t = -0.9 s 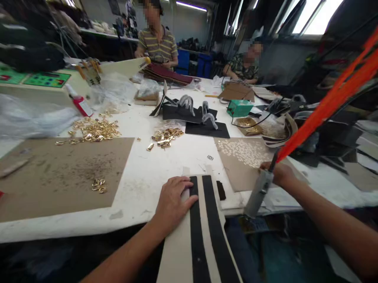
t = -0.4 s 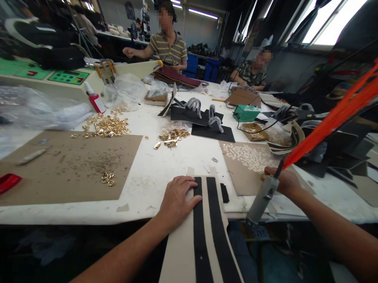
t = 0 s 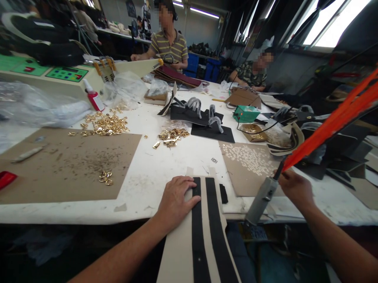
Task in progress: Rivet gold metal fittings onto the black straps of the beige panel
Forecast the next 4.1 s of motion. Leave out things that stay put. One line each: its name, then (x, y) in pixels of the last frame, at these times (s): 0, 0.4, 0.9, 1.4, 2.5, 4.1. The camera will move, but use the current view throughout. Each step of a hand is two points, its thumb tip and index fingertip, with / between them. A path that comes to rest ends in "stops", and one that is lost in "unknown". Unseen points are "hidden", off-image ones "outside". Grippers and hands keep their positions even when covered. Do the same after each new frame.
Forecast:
beige and black bag panel with straps and handle: (200, 232) (201, 235) (199, 234) (202, 234) (200, 230) (190, 199)
grey electric screwdriver on orange strap: (262, 200) (262, 200) (262, 200) (262, 200) (229, 162) (216, 175)
small round gold screw rivet: hidden (211, 194) (195, 190) (197, 190) (197, 190) hidden
right hand: (277, 174)/(278, 176) (216, 196)/(214, 200) (198, 190)/(198, 193) (220, 190)/(219, 189) (202, 165)/(204, 170) (198, 177)/(200, 176)

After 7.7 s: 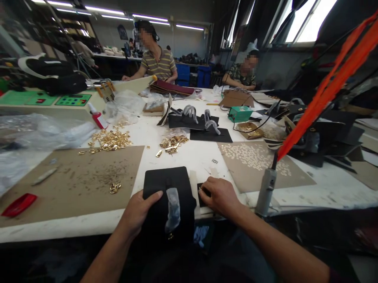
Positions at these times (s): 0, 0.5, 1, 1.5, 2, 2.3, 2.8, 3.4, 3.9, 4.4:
beige and black bag panel with straps and handle: (169, 208) (167, 208) (168, 207) (168, 205) (168, 205) (168, 207) (171, 224) (210, 264) (210, 245) (214, 228)
left hand: (163, 192)/(163, 190) (161, 192)/(162, 191) (162, 192)/(163, 191) (163, 192)/(162, 191) (162, 192)/(163, 191) (161, 193)/(162, 191) (176, 248)/(171, 219) (197, 226)/(185, 200) (206, 213)/(203, 209) (198, 189)/(197, 190)
right hand: (201, 190)/(206, 194) (199, 193)/(198, 194) (202, 194)/(199, 192) (201, 193)/(200, 194) (202, 192)/(200, 194) (202, 193)/(200, 193) outside/(176, 214) (226, 231)/(209, 231) (213, 210)/(210, 212) (206, 186)/(206, 187)

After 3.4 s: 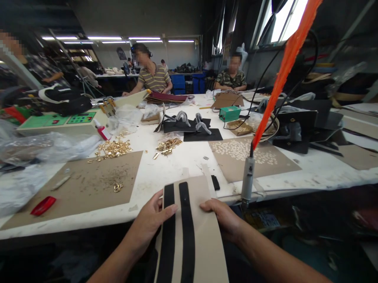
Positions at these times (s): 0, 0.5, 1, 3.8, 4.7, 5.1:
beige and black bag panel with straps and handle: (189, 232) (192, 222) (198, 211) (196, 190) (196, 211) (195, 212)
small round gold screw rivet: hidden hidden hidden hidden (196, 177) (189, 180)
left hand: (177, 203)/(172, 188) (189, 197)/(190, 196) (186, 181)/(186, 183) (190, 183)/(188, 179) (190, 187)/(188, 181) (190, 187)/(188, 182)
right hand: (201, 207)/(191, 211) (196, 195)/(195, 198) (194, 178)/(195, 179) (272, 160)/(272, 162) (199, 177)/(199, 180) (190, 181)/(191, 183)

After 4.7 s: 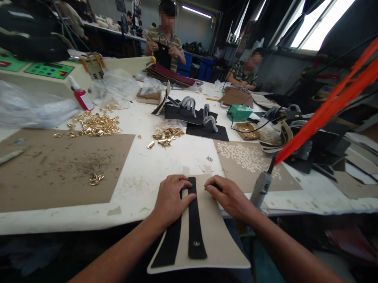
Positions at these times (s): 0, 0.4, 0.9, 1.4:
beige and black bag panel with straps and handle: (198, 228) (197, 231) (198, 221) (201, 205)
small round gold screw rivet: (206, 187) (192, 186) stops
right hand: (210, 188)/(209, 191) (194, 188)/(195, 191) (200, 185)/(198, 183) (249, 197)/(253, 196)

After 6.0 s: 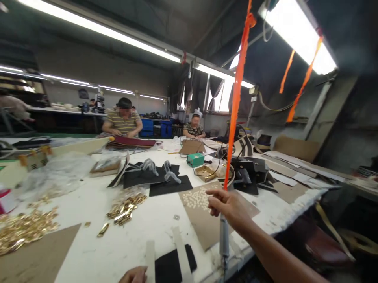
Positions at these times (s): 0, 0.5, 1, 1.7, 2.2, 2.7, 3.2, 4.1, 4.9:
beige and black bag panel with straps and handle: (171, 185) (164, 186) (156, 201) outside outside outside outside outside outside
gold metal fitting: hidden hidden hidden hidden outside (155, 242) (160, 271) (161, 274) (160, 279)
right hand: (210, 195)/(207, 191) (166, 181)/(168, 173) (155, 180)/(159, 181) outside outside (155, 243)/(155, 245) (166, 275)/(162, 275) (164, 281)/(164, 279) (165, 282)/outside

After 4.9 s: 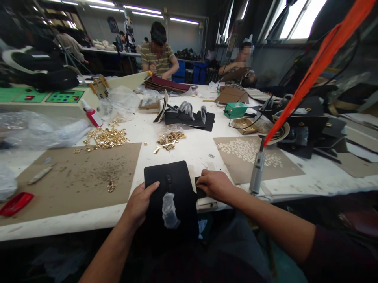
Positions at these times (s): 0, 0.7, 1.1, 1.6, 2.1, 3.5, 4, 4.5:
beige and black bag panel with straps and handle: (171, 204) (206, 246) (221, 246) (212, 228) (211, 217) (207, 191) hidden hidden
right hand: (200, 187)/(197, 188) (197, 229)/(187, 202) (230, 217)/(216, 212) (212, 194)/(208, 196) (203, 179)/(203, 176) (232, 171)/(232, 160) (272, 162)/(269, 158) (268, 163)/(266, 163)

